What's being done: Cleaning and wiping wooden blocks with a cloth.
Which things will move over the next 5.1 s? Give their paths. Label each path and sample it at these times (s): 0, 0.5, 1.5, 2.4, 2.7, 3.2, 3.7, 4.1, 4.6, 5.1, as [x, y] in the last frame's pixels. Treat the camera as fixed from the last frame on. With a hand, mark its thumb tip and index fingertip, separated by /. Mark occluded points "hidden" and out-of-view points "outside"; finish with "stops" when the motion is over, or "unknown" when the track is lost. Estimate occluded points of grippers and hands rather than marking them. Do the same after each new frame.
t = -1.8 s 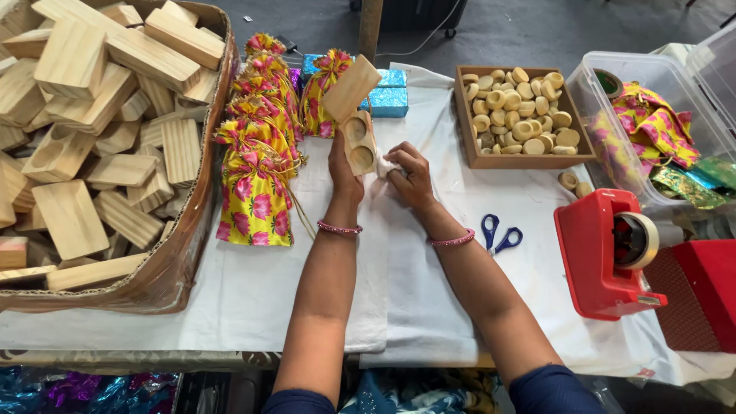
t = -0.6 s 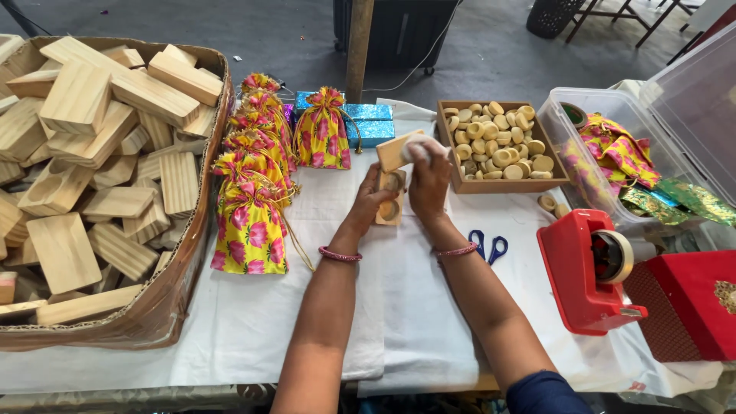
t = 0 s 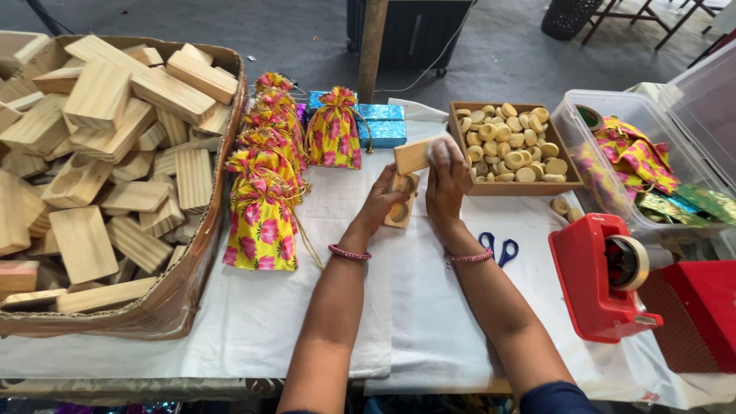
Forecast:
wooden two-well box with swivel lid: [404, 185] [401, 187] [388, 171] [392, 172] [379, 167] [389, 176] [379, 166] [391, 175] [411, 196] [391, 175]
small white cloth: [438, 149] [425, 156] [401, 174] [401, 191] [393, 190] [390, 175] [383, 206] [410, 171] stops
left hand: [406, 197]/[406, 164] [407, 196]/[409, 166] [369, 165]/[378, 148] [386, 170]/[384, 150] [366, 162]/[372, 146] [378, 175]/[387, 154] [383, 169]/[372, 154] [373, 169]/[386, 159] [402, 183]/[414, 188] [378, 166]/[388, 165]
right hand: [433, 164]/[435, 144] [408, 180]/[419, 152] [395, 193]/[391, 177] [408, 190]/[401, 177] [390, 200]/[384, 189] [389, 194]/[388, 173] [394, 218]/[388, 214] [414, 184]/[411, 167] [441, 173]/[434, 172] [418, 181]/[416, 172]

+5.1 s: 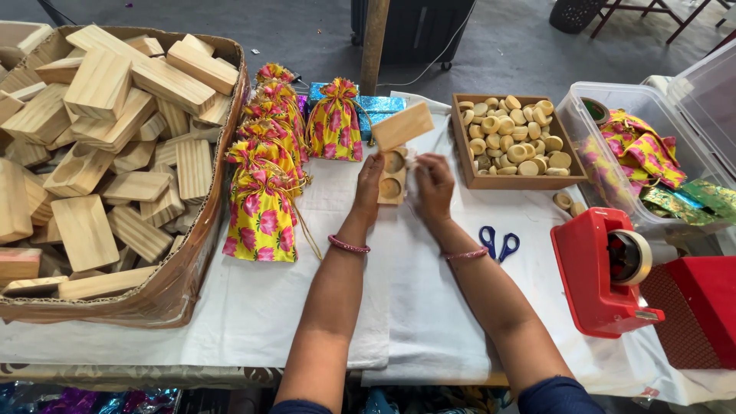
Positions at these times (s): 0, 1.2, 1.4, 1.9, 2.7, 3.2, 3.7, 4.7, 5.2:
wooden two-well box with swivel lid: [392, 164] [385, 164] [391, 164] [389, 163] [380, 157] [375, 156] [377, 158] [407, 180] [377, 161]
small white cloth: [412, 163] [393, 176] [403, 181] [395, 177] [380, 170] [386, 192] [384, 179] [397, 183] [403, 186]
left hand: [379, 156]/[389, 154] [382, 158]/[383, 139] [389, 159]/[391, 140] [387, 158]/[388, 139] [371, 155]/[377, 136] [364, 151]/[370, 136] [369, 152]/[371, 134] [397, 170]/[407, 168] [364, 156]/[365, 146]
right hand: [419, 170]/[416, 161] [395, 178]/[393, 160] [415, 168]/[401, 167] [398, 176]/[396, 160] [387, 183]/[382, 168] [385, 191]/[382, 180] [387, 194]/[380, 185] [428, 163]/[422, 150] [406, 193]/[400, 182]

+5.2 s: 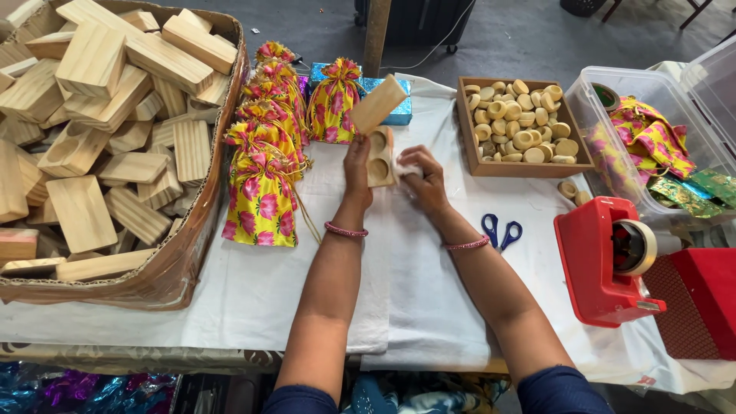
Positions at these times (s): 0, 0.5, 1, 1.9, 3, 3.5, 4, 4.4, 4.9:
wooden two-well box with swivel lid: [378, 145] [383, 145] [365, 143] [392, 152] [391, 153] [399, 161] stops
small white cloth: [405, 170] [402, 181] [387, 158] [408, 153] [434, 138] [447, 132] [445, 135] [447, 135] [459, 139]
left hand: [366, 139]/[367, 130] [371, 138]/[371, 139] [348, 139]/[366, 127] [384, 145]/[397, 140] [373, 141]/[387, 130] [388, 147]/[404, 141] stops
right hand: [407, 177]/[402, 166] [398, 177]/[390, 170] [395, 170]/[389, 150] [405, 163]/[399, 148] [433, 147]/[439, 129] [416, 152]/[428, 123] [413, 155]/[434, 123] [429, 146]/[443, 120] [443, 141]/[456, 121]

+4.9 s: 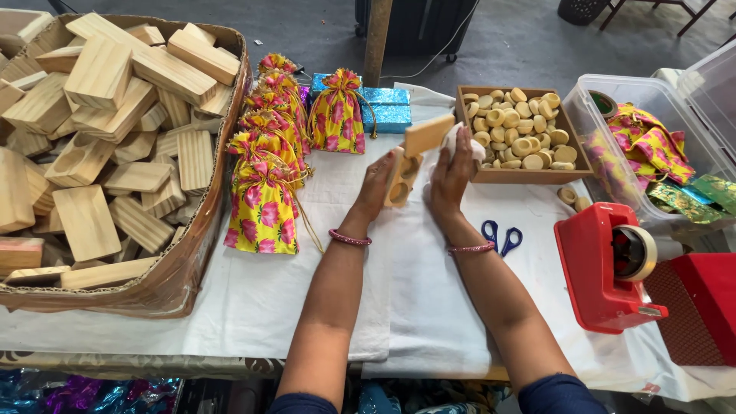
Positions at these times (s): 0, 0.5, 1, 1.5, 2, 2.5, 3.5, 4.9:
wooden two-well box with swivel lid: [406, 168] [396, 162] [395, 159] [385, 155] [381, 156] [375, 150] [413, 187] [393, 157]
small white cloth: [462, 145] [404, 172] hidden hidden hidden [401, 170] hidden [390, 186]
left hand: [393, 153]/[408, 147] [388, 153]/[399, 141] [389, 153]/[397, 140] [373, 149]/[381, 135] [378, 150]/[381, 137] [355, 145]/[369, 135] [410, 170]/[409, 156] [367, 154]/[388, 132]
right hand: [446, 147]/[458, 128] [406, 175]/[403, 160] [404, 172]/[404, 157] [387, 185]/[387, 177] [388, 188]/[387, 179] [406, 175]/[403, 159] [441, 160]/[429, 152] [395, 194]/[386, 176]

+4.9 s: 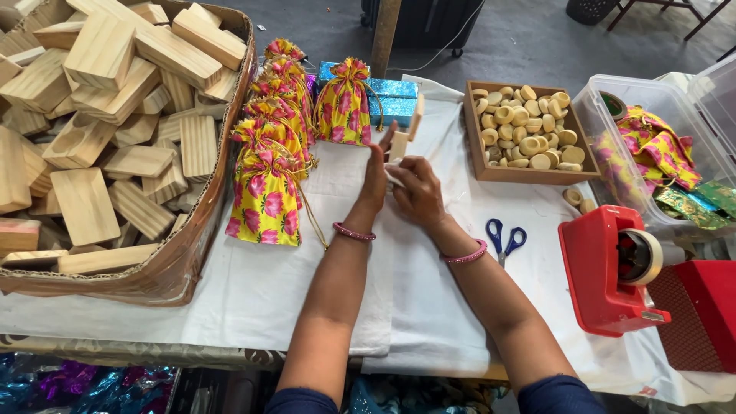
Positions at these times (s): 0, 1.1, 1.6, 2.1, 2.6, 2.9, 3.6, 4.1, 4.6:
small white cloth: [394, 176] [408, 190] [392, 183] [448, 191] [517, 165] [498, 178] [452, 209] [435, 181] [420, 190]
left hand: [373, 144]/[393, 122] [401, 150]/[404, 137] [373, 137]/[382, 128] [386, 143]/[374, 126] [406, 156]/[378, 133] [395, 153]/[387, 141] [427, 177]/[429, 156] [422, 170]/[419, 149] [419, 168]/[417, 147]
right hand: [399, 185]/[392, 166] [409, 167]/[411, 155] [399, 185]/[392, 171] [440, 141]/[452, 141] [502, 125]/[510, 126] [502, 132]/[512, 130] [431, 167]/[426, 165] [438, 155]/[449, 149] [430, 161]/[433, 150]

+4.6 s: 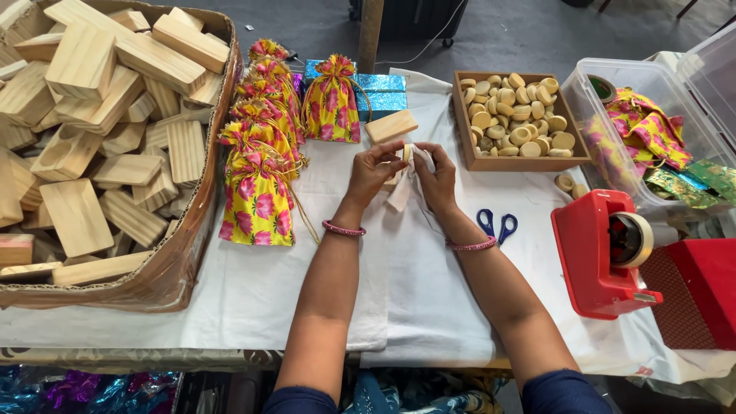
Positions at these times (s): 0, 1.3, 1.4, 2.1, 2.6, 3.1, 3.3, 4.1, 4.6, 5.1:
small white cloth: [406, 186] [411, 189] [411, 188] [410, 192] [406, 185] [411, 169] [407, 188] [410, 170] [407, 184] [410, 174]
right hand: [414, 156]/[417, 146] [413, 164]/[417, 157] [413, 163]/[418, 159] [414, 165]/[419, 160] [415, 161]/[416, 152] [412, 161]/[413, 148] [410, 163]/[412, 155] [412, 161]/[413, 146] [410, 176]/[406, 170] [412, 174]/[410, 162]

